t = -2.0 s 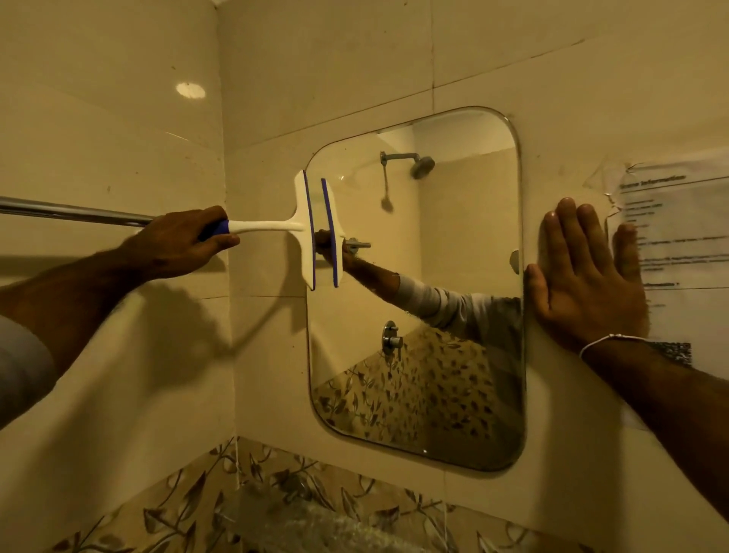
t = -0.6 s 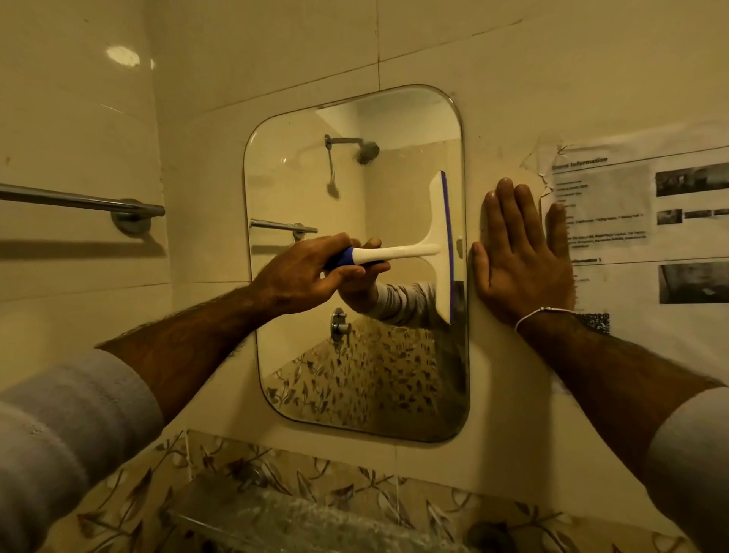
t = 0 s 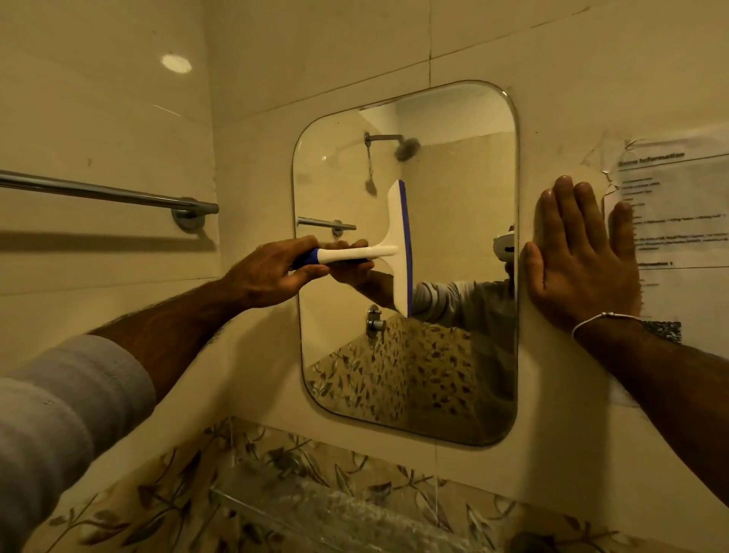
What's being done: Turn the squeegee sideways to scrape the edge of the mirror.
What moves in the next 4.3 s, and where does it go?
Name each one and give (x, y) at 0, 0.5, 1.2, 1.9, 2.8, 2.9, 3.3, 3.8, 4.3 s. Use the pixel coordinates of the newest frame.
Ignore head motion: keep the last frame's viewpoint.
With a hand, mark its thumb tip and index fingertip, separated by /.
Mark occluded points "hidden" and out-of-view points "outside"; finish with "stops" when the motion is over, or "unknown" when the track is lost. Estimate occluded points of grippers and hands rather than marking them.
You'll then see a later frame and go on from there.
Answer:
white and blue squeegee: (367, 253) (318, 259) (293, 258) (259, 259) (461, 297) (456, 296) (431, 298) (348, 299) (299, 297)
left hand: (327, 269)/(326, 255) (276, 273)/(269, 269) (253, 274)/(244, 270) (220, 275)/(208, 272) (412, 308)/(404, 291) (409, 309)/(402, 292) (383, 311)/(382, 293) (308, 313)/(306, 307) (260, 311)/(252, 309)

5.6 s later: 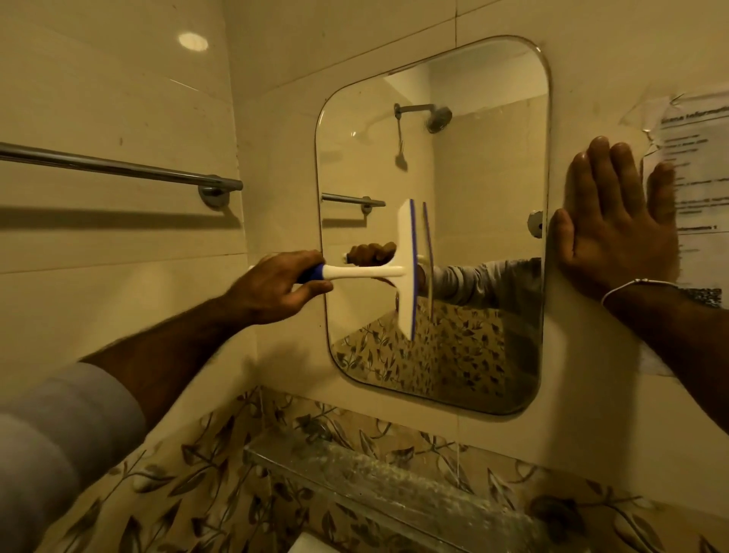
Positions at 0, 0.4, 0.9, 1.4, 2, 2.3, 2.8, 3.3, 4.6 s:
white and blue squeegee: (374, 271) (449, 285) (481, 301) (448, 299) (355, 294) (326, 296) (285, 302) (318, 295) (468, 334)
left hand: (335, 286)/(326, 277) (398, 293)/(390, 280) (430, 313)/(418, 296) (406, 313)/(398, 298) (322, 309)/(315, 304) (292, 309)/(282, 306) (253, 313)/(240, 313) (281, 309)/(272, 302) (425, 347)/(413, 335)

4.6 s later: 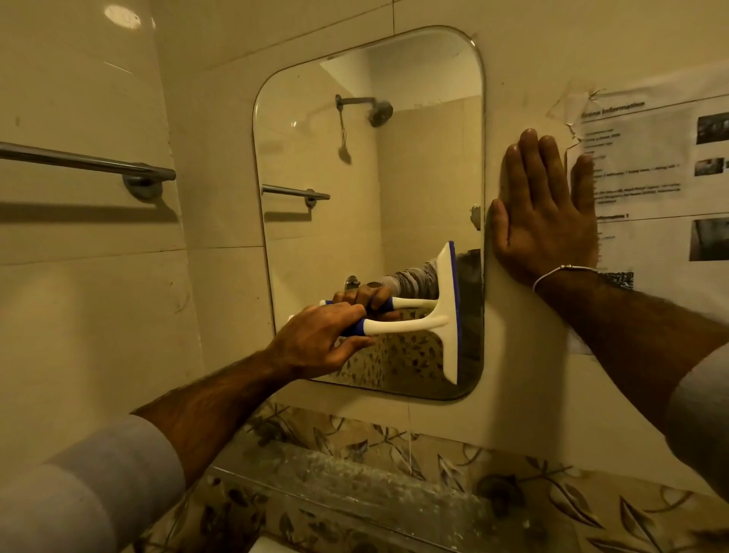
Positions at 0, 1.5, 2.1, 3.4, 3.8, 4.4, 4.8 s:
white and blue squeegee: (415, 325) (233, 319) (301, 346) (375, 378) (295, 377) (235, 367) (230, 364)
left hand: (372, 340)/(361, 329) (196, 337)/(183, 335) (262, 362)/(253, 352) (334, 387)/(328, 376) (258, 389)/(249, 384) (200, 384)/(192, 381) (194, 383)/(183, 383)

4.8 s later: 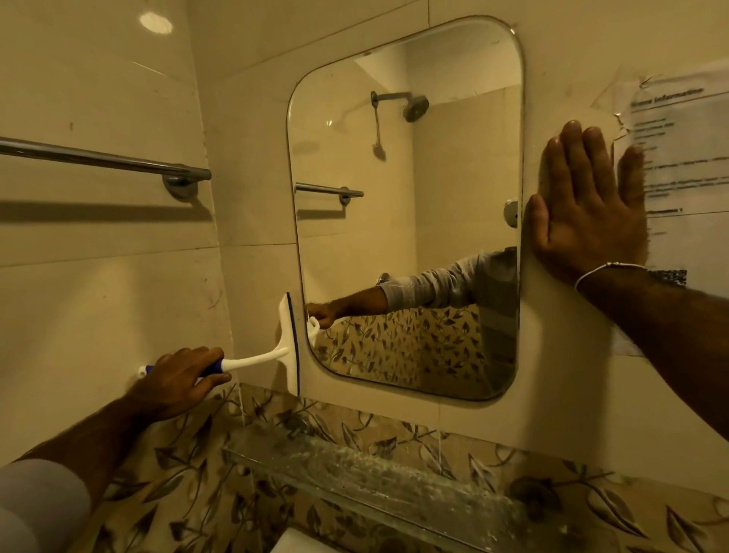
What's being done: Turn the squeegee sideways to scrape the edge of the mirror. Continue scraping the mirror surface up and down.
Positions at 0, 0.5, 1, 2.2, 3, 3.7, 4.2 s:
white and blue squeegee: (262, 358) (286, 297) (274, 248) (302, 119) (324, 327) (327, 377) (329, 378)
left hand: (230, 376)/(219, 375) (269, 336)/(257, 338) (294, 293)/(297, 298) (317, 155)/(311, 167) (335, 370)/(329, 374) (333, 420)/(328, 419) (333, 422)/(329, 423)

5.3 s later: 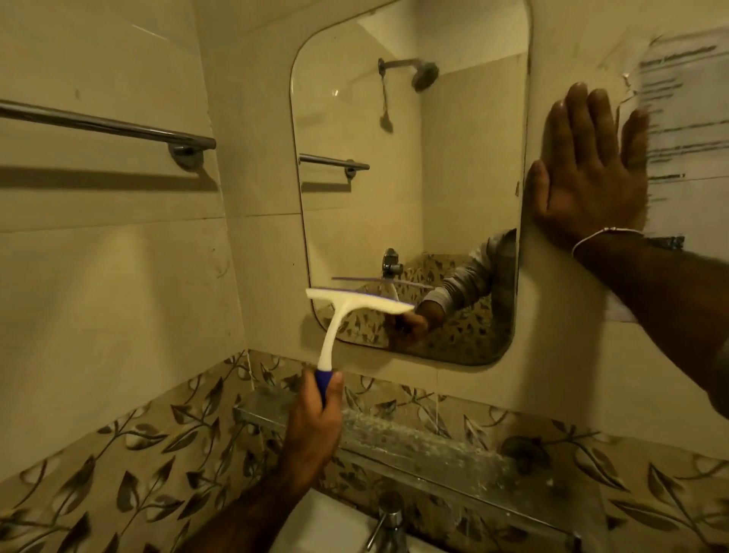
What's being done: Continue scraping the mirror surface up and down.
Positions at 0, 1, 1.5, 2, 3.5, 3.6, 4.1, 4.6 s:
white and blue squeegee: (334, 327) (341, 62) (372, 53) (382, 140) (379, 334) (379, 335) (380, 324) (385, 361)
left hand: (340, 374)/(338, 379) (360, 112)/(351, 123) (389, 98)/(378, 110) (397, 183)/(387, 186) (390, 379)/(380, 381) (391, 379)/(380, 382) (393, 369)/(382, 371) (393, 407)/(381, 402)
right hand: (539, 161)/(569, 97) (541, 162)/(573, 95) (540, 162)/(571, 96) (539, 160)/(571, 95) (522, 220)/(558, 166) (524, 230)/(557, 178) stops

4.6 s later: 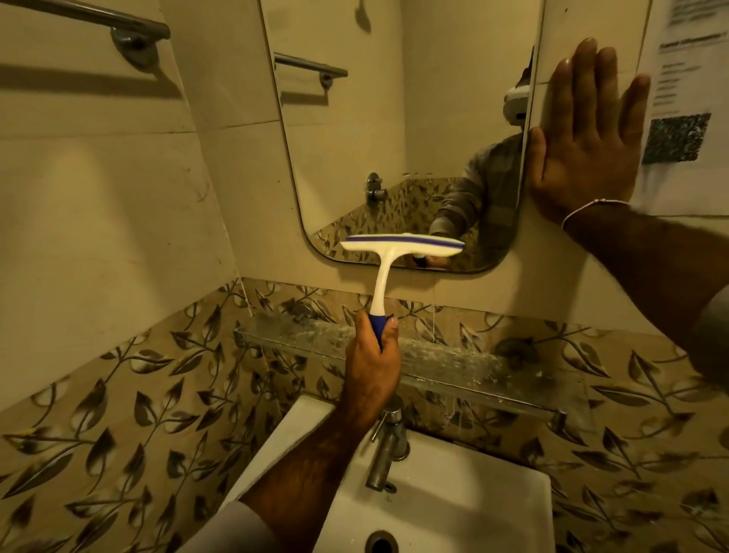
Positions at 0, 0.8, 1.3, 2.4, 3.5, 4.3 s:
white and blue squeegee: (383, 275) (386, 296) (386, 298) (387, 300) (387, 189) outside
left hand: (392, 317)/(380, 315) (395, 336)/(380, 332) (395, 339)/(379, 333) (396, 340)/(382, 336) (403, 237)/(395, 240) outside
right hand: (532, 125)/(573, 56) (533, 124)/(573, 57) (533, 124)/(573, 57) (533, 127)/(573, 63) (538, 146)/(573, 83) (536, 147)/(573, 79)

